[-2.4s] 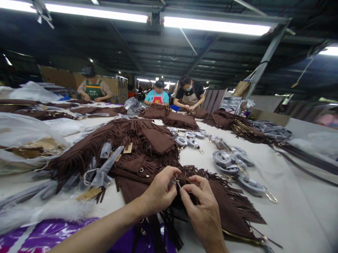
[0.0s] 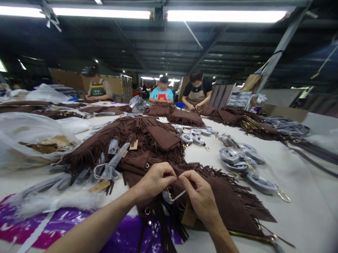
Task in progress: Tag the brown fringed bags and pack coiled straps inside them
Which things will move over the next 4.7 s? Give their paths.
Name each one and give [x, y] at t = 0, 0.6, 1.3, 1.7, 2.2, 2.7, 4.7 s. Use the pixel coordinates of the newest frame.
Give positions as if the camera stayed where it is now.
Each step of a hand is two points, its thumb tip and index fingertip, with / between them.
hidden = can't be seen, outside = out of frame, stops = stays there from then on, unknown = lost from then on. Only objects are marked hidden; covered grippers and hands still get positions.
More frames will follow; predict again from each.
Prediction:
brown fringed bag with gold zipper: [224, 204] [216, 207] [221, 202] [221, 202] [221, 202] [221, 202] [148, 185]
kraft hang tag with white string: [189, 215] [187, 227] [186, 229] [189, 225] [180, 201] [183, 178] [132, 232]
left hand: [173, 180]/[175, 184] [167, 192]/[165, 197] [175, 194]/[170, 200] [172, 190]/[169, 192] [159, 180]/[160, 182] [163, 189]/[171, 187] [85, 202]/[94, 194]
right hand: [181, 177]/[179, 183] [177, 194]/[175, 203] [175, 189]/[177, 199] [178, 189]/[179, 191] [187, 190]/[189, 183] [189, 180]/[193, 177] [124, 206]/[118, 210]

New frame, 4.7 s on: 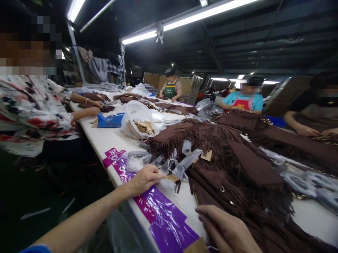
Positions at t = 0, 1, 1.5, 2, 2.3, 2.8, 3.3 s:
brown fringed bag with gold zipper: [259, 232] outside outside outside outside outside outside
left hand: [161, 182]/[166, 180] [156, 180]/[165, 177] outside outside outside outside [313, 248]/[299, 251]
right hand: [203, 220]/[194, 219] [310, 242]/outside unknown

